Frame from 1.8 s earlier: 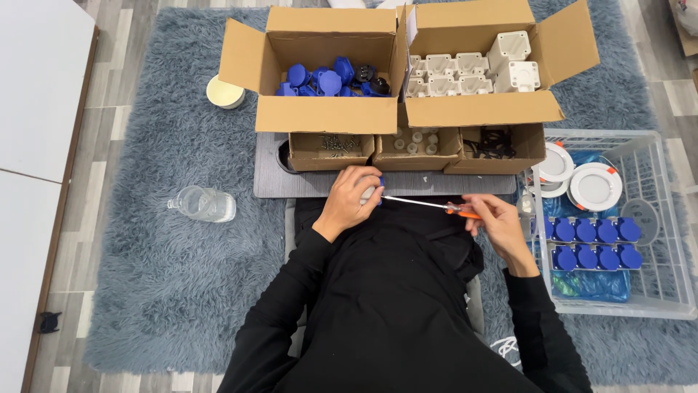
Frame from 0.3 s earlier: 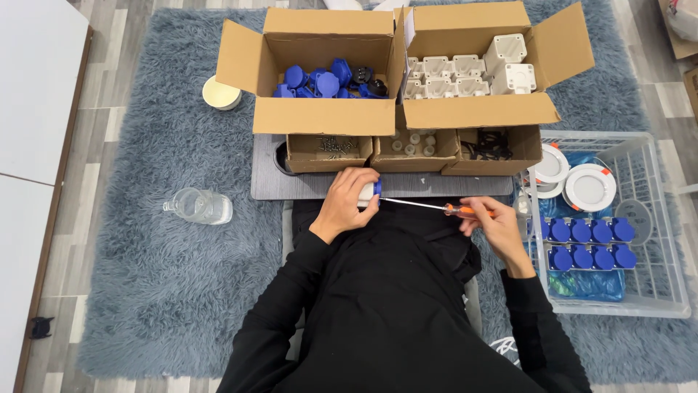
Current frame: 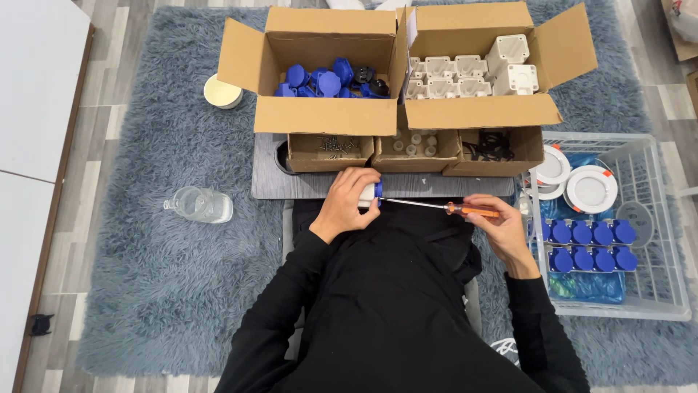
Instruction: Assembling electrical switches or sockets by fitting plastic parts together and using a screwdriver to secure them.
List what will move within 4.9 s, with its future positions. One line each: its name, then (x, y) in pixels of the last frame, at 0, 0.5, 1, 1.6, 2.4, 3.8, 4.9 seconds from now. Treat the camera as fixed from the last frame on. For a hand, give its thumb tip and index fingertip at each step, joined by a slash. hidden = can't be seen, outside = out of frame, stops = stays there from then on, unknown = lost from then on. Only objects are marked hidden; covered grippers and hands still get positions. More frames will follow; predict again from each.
right hand: (467, 213)/(469, 199) (473, 208)/(471, 200) (477, 208)/(474, 201) (486, 207)/(483, 201) (488, 203)/(481, 192) (490, 201)/(480, 196) (466, 213)/(468, 200)

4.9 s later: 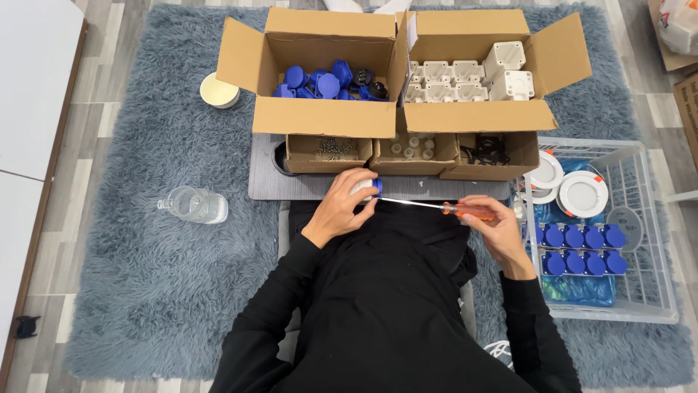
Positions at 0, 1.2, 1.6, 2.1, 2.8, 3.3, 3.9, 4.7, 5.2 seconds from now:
orange-handled screwdriver: (438, 206) (437, 209) (436, 207) (437, 207) (447, 207) stops
left hand: (376, 198)/(378, 192) (373, 200)/(378, 193) (372, 201)/(379, 193) (371, 201)/(377, 194) (382, 197)/(381, 189) (385, 197)/(384, 193) (356, 163)/(360, 159) (373, 203)/(376, 174) (383, 204)/(380, 193)
right hand: (463, 215)/(464, 202) (471, 201)/(458, 199) (470, 202)/(459, 197) (467, 205)/(459, 198) (484, 203)/(474, 202) (486, 203)/(476, 203) (494, 203)/(483, 200) stops

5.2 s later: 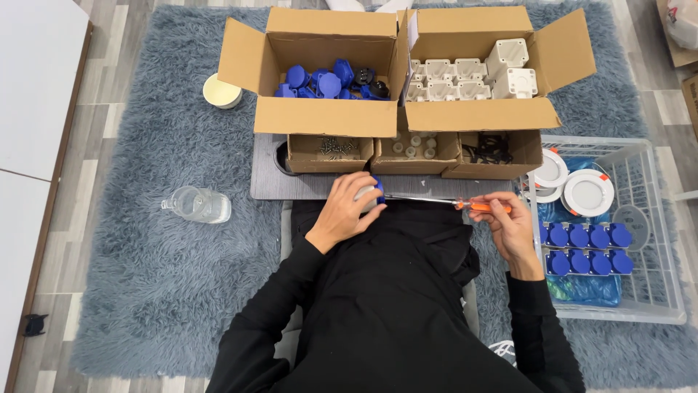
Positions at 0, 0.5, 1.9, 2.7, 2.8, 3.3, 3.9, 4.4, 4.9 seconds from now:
orange-handled screwdriver: (450, 202) (449, 204) (441, 210) (441, 208) (441, 208) (441, 210) (445, 208) (450, 207) (409, 231)
left hand: (384, 203)/(382, 192) (381, 201)/(381, 192) (378, 201)/(381, 194) (374, 202)/(381, 195) (374, 202)/(380, 195) (374, 204)/(379, 197) (378, 200)/(379, 197) (372, 188)/(373, 185) (351, 173)/(344, 170)
right hand: (497, 200)/(489, 194) (493, 202)/(486, 196) (475, 201)/(462, 198) (467, 208)/(466, 197) (468, 205)/(464, 198) (469, 208)/(464, 205) (474, 210)/(471, 205) (480, 209)/(476, 204) (433, 232)/(431, 224)

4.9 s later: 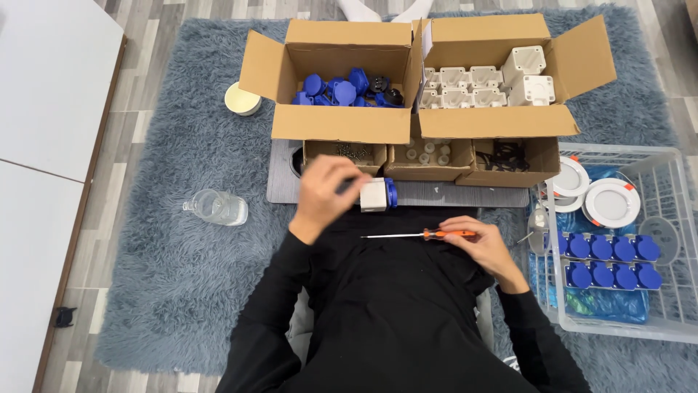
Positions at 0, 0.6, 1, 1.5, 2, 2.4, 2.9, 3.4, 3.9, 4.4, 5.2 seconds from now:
orange-handled screwdriver: (421, 235) (414, 236) (413, 234) (414, 232) (419, 233) (419, 233) (419, 233) (414, 232) (432, 232) (438, 219) (427, 225)
blue socket cover with black insert: (390, 193) (387, 197) (383, 197) (380, 196) (395, 209) (410, 219) (383, 208) (380, 196) (354, 185) (360, 192) (358, 191)
left hand: (365, 176)/(358, 174) (377, 216)/(392, 191) (381, 215)/(394, 187) (381, 213)/(389, 190) (403, 226)/(404, 201) (421, 238)/(419, 213) (397, 222)/(385, 195) (388, 208)/(379, 183) (336, 174)/(361, 169) (375, 183)/(375, 182) (377, 179)/(373, 190)
right hand: (446, 238)/(444, 229) (434, 247)/(428, 235) (434, 243)/(430, 232) (439, 238)/(435, 226) (439, 211)/(434, 201) (428, 200)/(423, 200) (539, 165)/(538, 159) (444, 237)/(442, 227) (452, 247)/(449, 234) (451, 233)/(451, 222) (438, 238)/(435, 229)

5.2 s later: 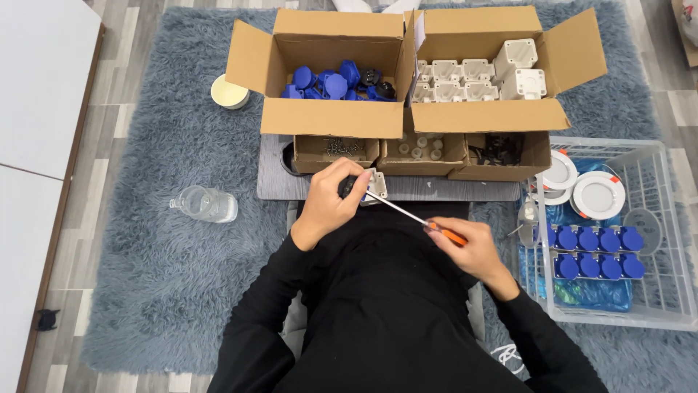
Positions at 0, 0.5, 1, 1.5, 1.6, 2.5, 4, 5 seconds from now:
orange-handled screwdriver: (420, 221) (415, 222) (411, 222) (410, 223) (411, 221) (403, 226) (385, 227) (383, 230)
blue socket cover with black insert: (349, 187) (345, 187) (340, 187) (338, 184) (339, 182) (337, 187) (327, 184) (326, 183)
left hand: (368, 174)/(364, 185) (364, 172)/(359, 186) (358, 170)/(355, 185) (359, 168)/(352, 181) (359, 168)/(352, 180) (359, 170)/(354, 187) (338, 164)/(337, 185) (339, 166)/(335, 184)
right hand: (430, 232)/(427, 223) (423, 236)/(423, 220) (420, 234)/(419, 220) (418, 236)/(416, 223) (418, 233)/(418, 219) (416, 241)/(406, 231) (397, 244)/(396, 229) (395, 242)/(387, 232)

